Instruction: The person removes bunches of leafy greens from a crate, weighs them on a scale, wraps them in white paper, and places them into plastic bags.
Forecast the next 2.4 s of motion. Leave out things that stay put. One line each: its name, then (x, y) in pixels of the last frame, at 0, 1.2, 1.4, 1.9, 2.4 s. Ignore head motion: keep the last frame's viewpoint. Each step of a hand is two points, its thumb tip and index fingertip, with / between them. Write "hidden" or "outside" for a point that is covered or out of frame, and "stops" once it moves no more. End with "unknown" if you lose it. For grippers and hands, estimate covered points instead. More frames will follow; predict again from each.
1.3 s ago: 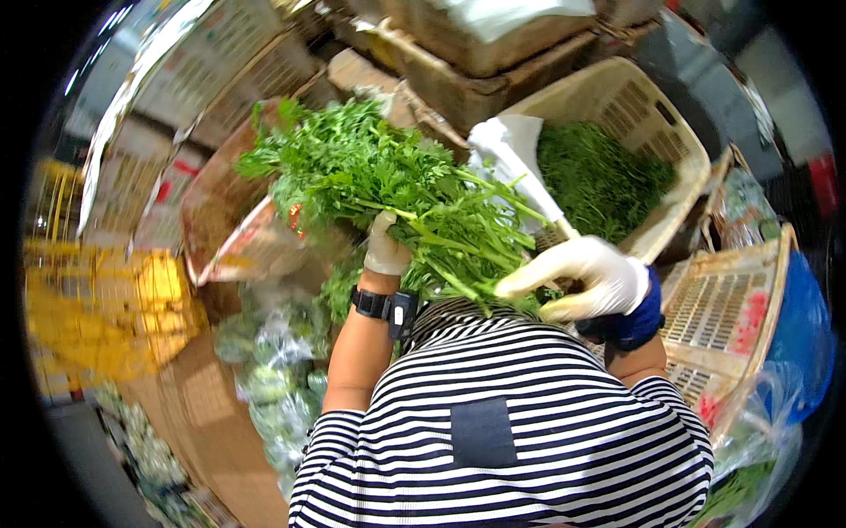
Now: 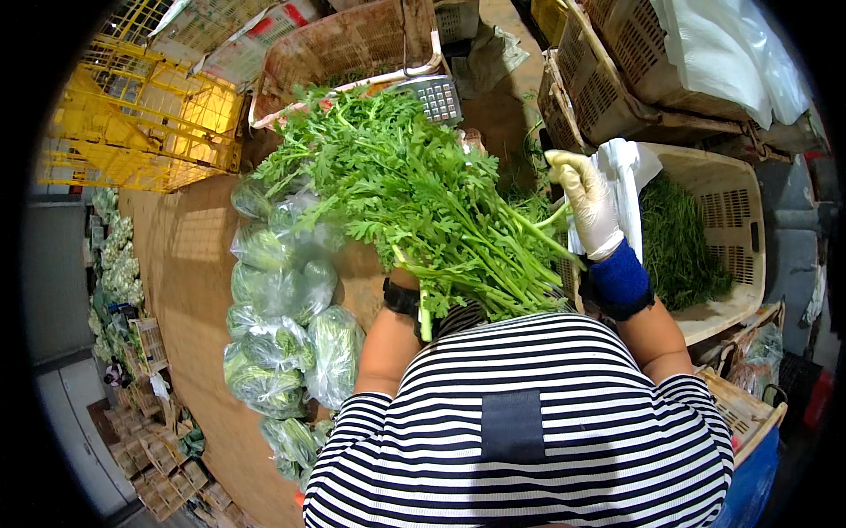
bunch of leafy greens: (412, 198) (409, 180) (418, 190) (432, 195) (432, 201)
left hand: (391, 218)/(418, 204) (386, 202)/(416, 186) (384, 211)/(414, 194) (391, 203)/(422, 187) (389, 200)/(421, 183)
right hand: (565, 170)/(553, 161) (493, 186)/(479, 164) (500, 180)/(494, 190) (509, 164)/(501, 180) (499, 177)/(492, 169)

